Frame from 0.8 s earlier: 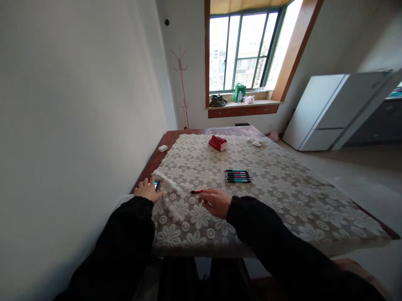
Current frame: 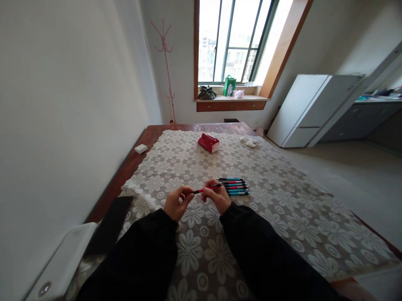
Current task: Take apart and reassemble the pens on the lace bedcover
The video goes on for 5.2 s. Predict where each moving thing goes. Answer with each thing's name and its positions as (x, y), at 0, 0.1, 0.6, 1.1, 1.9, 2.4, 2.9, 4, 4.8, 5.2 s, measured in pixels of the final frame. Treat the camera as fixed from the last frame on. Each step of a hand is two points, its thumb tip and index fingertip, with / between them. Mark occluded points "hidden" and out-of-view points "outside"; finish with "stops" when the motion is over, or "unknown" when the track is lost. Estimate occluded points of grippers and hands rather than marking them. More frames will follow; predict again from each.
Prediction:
red pen barrel: (206, 189) (206, 190) (206, 196) (208, 201) (205, 200) (205, 194) (205, 192) (212, 182) (219, 179) (217, 179)
black pen grip section: (197, 191) (196, 192) (198, 196) (197, 202) (193, 202) (190, 200) (192, 198) (190, 194) (190, 192) (185, 192)
left hand: (193, 195)/(193, 194) (192, 194)/(193, 194) (195, 199)/(195, 198) (194, 199)/(193, 212) (197, 203)/(197, 203) (194, 198)/(196, 205) (196, 200)/(197, 201) (193, 196)/(196, 194) (190, 194)/(198, 190) (184, 195)/(192, 189)
right hand: (204, 188)/(206, 190) (203, 188)/(206, 196) (204, 188)/(214, 200) unknown

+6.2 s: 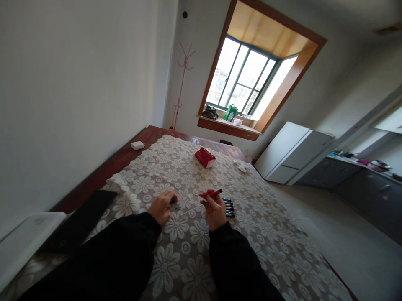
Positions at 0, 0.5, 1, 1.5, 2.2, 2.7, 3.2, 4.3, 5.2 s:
red pen barrel: (212, 194) (201, 200) (195, 204) (194, 203) (190, 205) (194, 202) stops
left hand: (167, 208)/(177, 203) (172, 206)/(180, 205) (175, 207)/(181, 205) (178, 208)/(183, 205) (181, 203)/(183, 201) (183, 210)/(184, 208) (182, 205)/(184, 205) stops
right hand: (207, 196)/(209, 192) (196, 200)/(196, 198) (190, 208)/(189, 202) (191, 208)/(189, 203) (190, 209)/(189, 202) (194, 204)/(193, 202) (200, 198)/(200, 197) stops

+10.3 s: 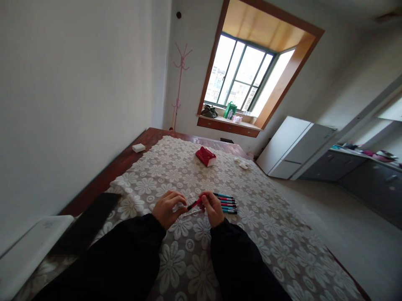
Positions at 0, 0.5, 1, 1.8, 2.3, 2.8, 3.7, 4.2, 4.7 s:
red pen barrel: (197, 202) (197, 202) (198, 201) (197, 201) (197, 201) (197, 199) (197, 199) (196, 199) (186, 191)
left hand: (187, 208)/(186, 206) (187, 208)/(186, 206) (187, 208)/(186, 206) (187, 209)/(187, 207) (187, 208)/(187, 208) (187, 208)/(187, 207) (186, 206)/(187, 206) (185, 203)/(188, 203) (178, 196)/(181, 191)
right hand: (204, 195)/(201, 197) (204, 195)/(201, 197) (204, 195)/(200, 195) (204, 196)/(200, 196) (204, 195)/(200, 195) (204, 195)/(200, 194) (204, 195)/(200, 194) (203, 195)/(200, 195) (196, 203)/(192, 200)

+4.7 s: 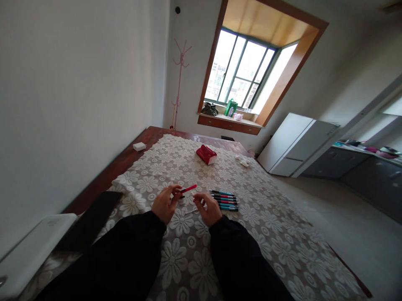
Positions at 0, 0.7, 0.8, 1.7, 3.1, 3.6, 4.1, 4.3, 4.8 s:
red pen barrel: (187, 189) (182, 192) (184, 194) (187, 200) (182, 200) stops
thin white pen refill: (193, 212) (193, 211) (194, 209) (206, 194) (195, 203) stops
left hand: (179, 194)/(182, 189) (177, 193)/(179, 198) (180, 194)/(180, 201) (186, 204)/(190, 201) (185, 203)/(185, 204) stops
right hand: (197, 201)/(193, 197) (193, 209)/(192, 209) (197, 202)/(195, 203) (205, 195)/(205, 193) (196, 205)/(189, 202) stops

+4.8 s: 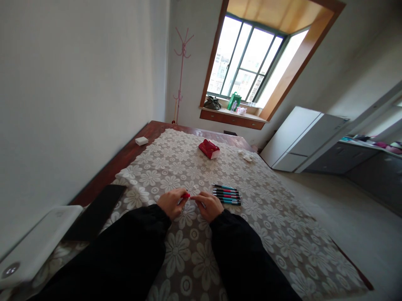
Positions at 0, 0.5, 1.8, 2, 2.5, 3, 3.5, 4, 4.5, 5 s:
thin white pen refill: (195, 199) (194, 199) (195, 198) (200, 195) (213, 187) (206, 191) (207, 190) (200, 195) stops
right hand: (197, 201)/(189, 198) (198, 201)/(189, 198) (196, 202)/(190, 198) (194, 202)/(190, 201) (215, 185)/(216, 183) (213, 188)/(215, 186) (212, 188)/(214, 186) (198, 197)/(197, 195) stops

